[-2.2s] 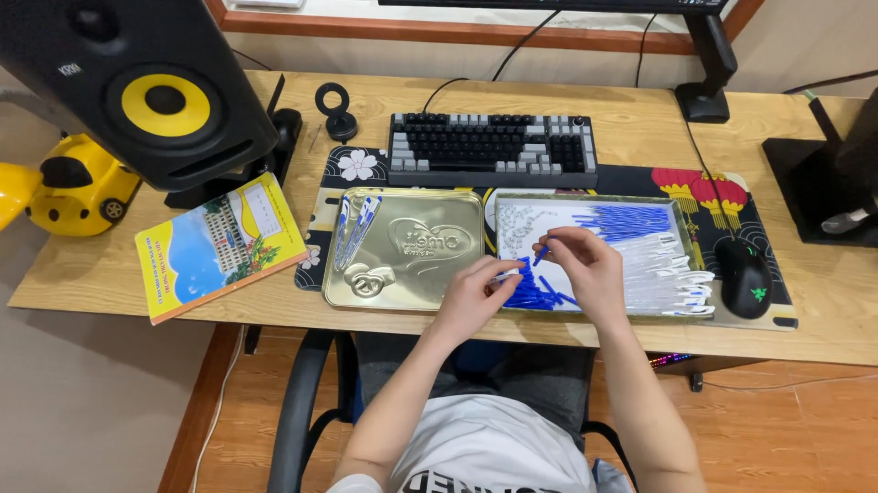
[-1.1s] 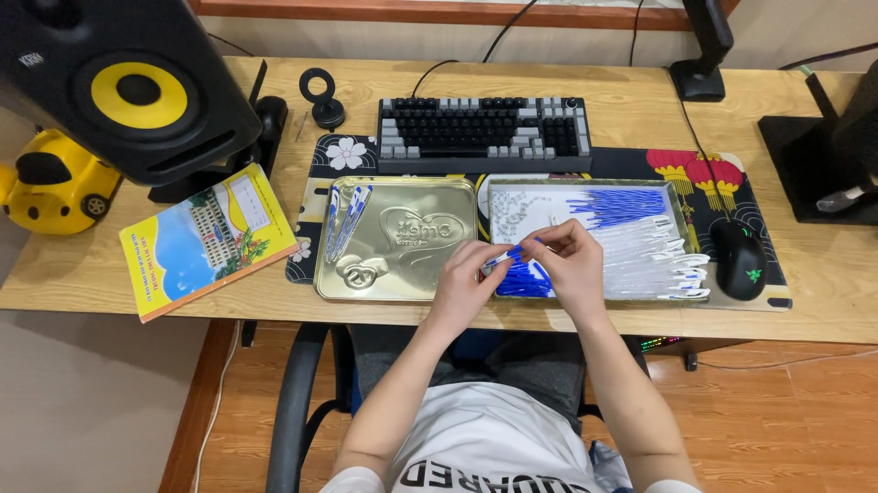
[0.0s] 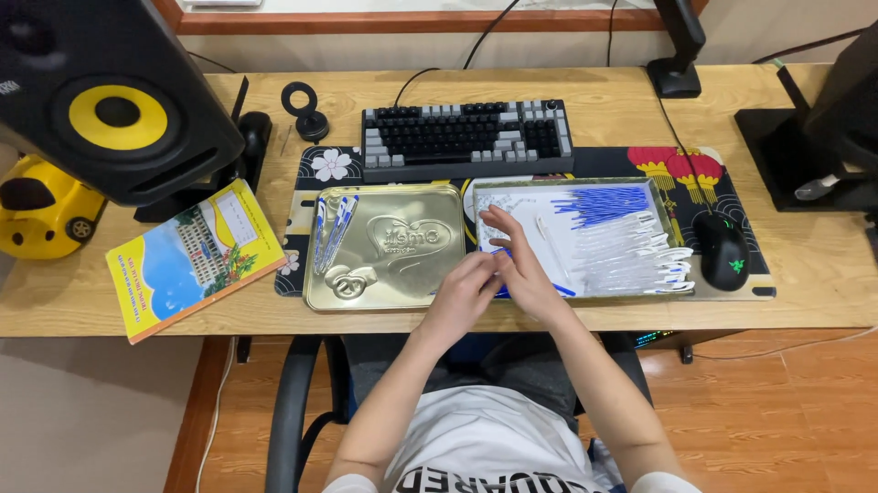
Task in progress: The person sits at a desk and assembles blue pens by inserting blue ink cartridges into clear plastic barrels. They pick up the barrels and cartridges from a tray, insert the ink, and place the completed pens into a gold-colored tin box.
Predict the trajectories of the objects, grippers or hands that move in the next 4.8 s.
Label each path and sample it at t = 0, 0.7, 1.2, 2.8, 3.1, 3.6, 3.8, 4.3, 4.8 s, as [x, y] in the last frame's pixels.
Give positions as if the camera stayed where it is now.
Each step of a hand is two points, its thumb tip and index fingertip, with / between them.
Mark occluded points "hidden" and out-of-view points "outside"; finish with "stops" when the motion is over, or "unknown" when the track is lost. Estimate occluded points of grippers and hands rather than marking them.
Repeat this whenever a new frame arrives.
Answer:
clear pen barrel with white clip: [495, 260] [454, 245] [448, 240] [369, 224] [359, 215] [343, 201] [345, 215] stops
left hand: [504, 274]/[509, 267] [465, 249]/[448, 238] [454, 246]/[439, 239] [375, 231]/[361, 215] [339, 221]/[339, 203] [345, 211]/[333, 204] [376, 219]/[364, 219] [422, 240]/[418, 240] [427, 251]/[423, 252]

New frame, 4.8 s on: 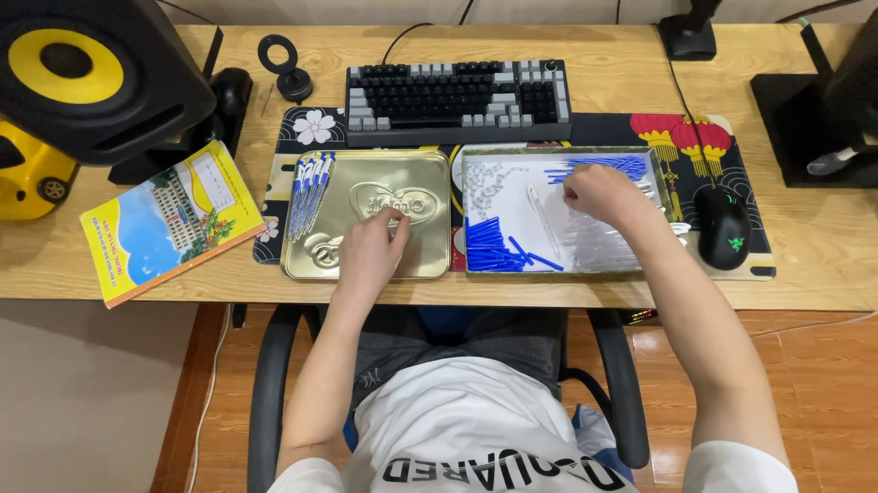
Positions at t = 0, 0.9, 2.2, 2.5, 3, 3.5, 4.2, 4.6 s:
clear pen barrel with white clip: [539, 212] [537, 204] [516, 245] [507, 245] [506, 248] [505, 250] [497, 250] [483, 245]
thin blue ink cartridge: hidden hidden hidden hidden [594, 178] [589, 201] [523, 236] hidden
left hand: [407, 222]/[404, 222] [560, 235]/[557, 226] [495, 265]/[508, 247] [495, 263]/[503, 244] [498, 264]/[505, 247] [504, 260]/[502, 250] [495, 260]/[491, 251] [481, 257]/[475, 250]
right hand: [571, 205]/[573, 204] [539, 177]/[533, 170] [543, 226]/[548, 214] [558, 203]/[552, 193] [608, 184]/[603, 184] [598, 195]/[603, 180] [539, 245]/[529, 218] [512, 249]/[508, 240]

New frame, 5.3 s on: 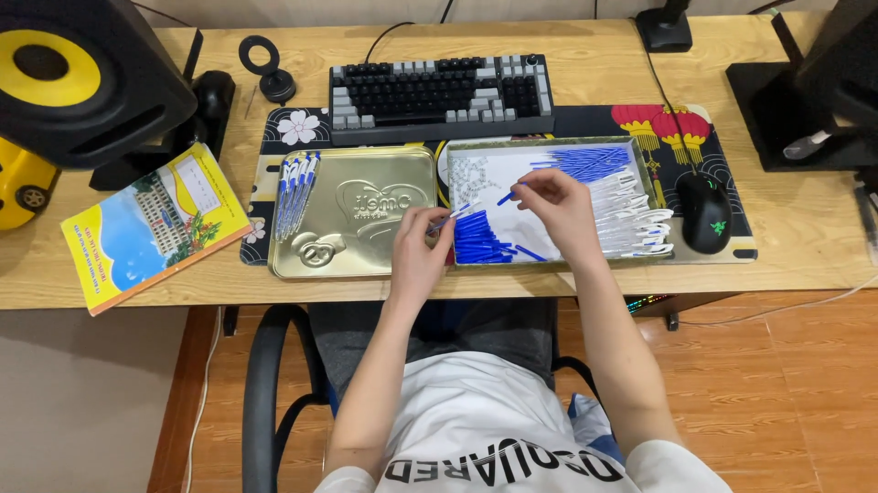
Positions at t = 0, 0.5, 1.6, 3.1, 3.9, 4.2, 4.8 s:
clear pen barrel with white clip: [451, 218] [478, 210] [524, 205] [508, 208] [503, 220] stops
short blue pen plunger: [508, 197] [523, 189] [541, 195] hidden hidden hidden hidden
left hand: [452, 222]/[449, 215] [476, 218]/[472, 209] [497, 219]/[498, 204] [482, 221]/[480, 215] [485, 226]/[476, 230] [486, 225]/[477, 228] [479, 229]/[481, 222]
right hand: [514, 191]/[519, 178] [539, 181]/[543, 172] [544, 196]/[546, 182] [451, 350]/[454, 348] [534, 232]/[528, 194] [497, 289]/[498, 283] [443, 386]/[460, 391]

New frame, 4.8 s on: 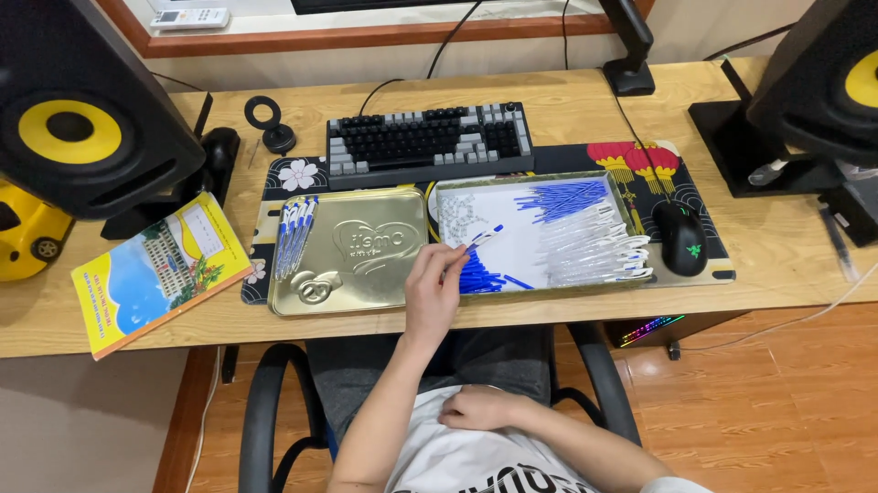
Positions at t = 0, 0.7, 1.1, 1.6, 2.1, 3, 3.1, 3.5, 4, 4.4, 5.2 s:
clear pen barrel with white clip: [473, 244] [460, 249] [462, 254] [457, 248] [301, 214] [300, 207] [305, 228] stops
clear pen barrel with white clip: hidden hidden hidden hidden hidden hidden hidden hidden hidden [577, 242] [457, 294]
left hand: [464, 260]/[465, 253] [466, 259]/[463, 257] [472, 260]/[467, 245] [468, 258]/[470, 243] [318, 230]/[315, 224] [311, 226]/[318, 220] [332, 219]/[333, 221] [440, 312]/[437, 286] [451, 298]/[453, 273] [453, 299]/[454, 272] [464, 300]/[470, 293]
right hand: [440, 420]/[457, 424] [439, 419]/[456, 423] [438, 419]/[458, 423] [437, 416]/[460, 419] [436, 414]/[464, 416] [440, 411]/[459, 414] [454, 396]/[468, 400] [579, 234]/[584, 232] [573, 254]/[576, 250] [566, 242]/[567, 240] [462, 300]/[464, 287]

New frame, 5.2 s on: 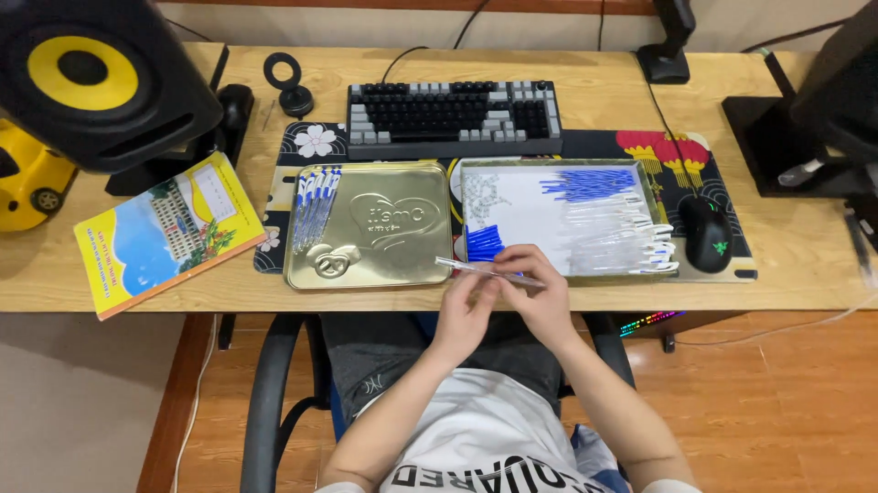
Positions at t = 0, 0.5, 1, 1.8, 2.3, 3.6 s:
clear pen barrel with white clip: [490, 273] [442, 242] [475, 233] [490, 219] [492, 231] [505, 242]
left hand: [496, 279]/[502, 272] [454, 248]/[454, 250] [475, 244]/[473, 229] [478, 237]/[484, 215] [475, 246]/[483, 222] [489, 252]/[492, 240]
right hand: [496, 279]/[499, 266] [516, 208]/[508, 196] [512, 211]/[504, 200] [526, 213]/[518, 206] [534, 213]/[522, 203] [536, 231]/[533, 228]

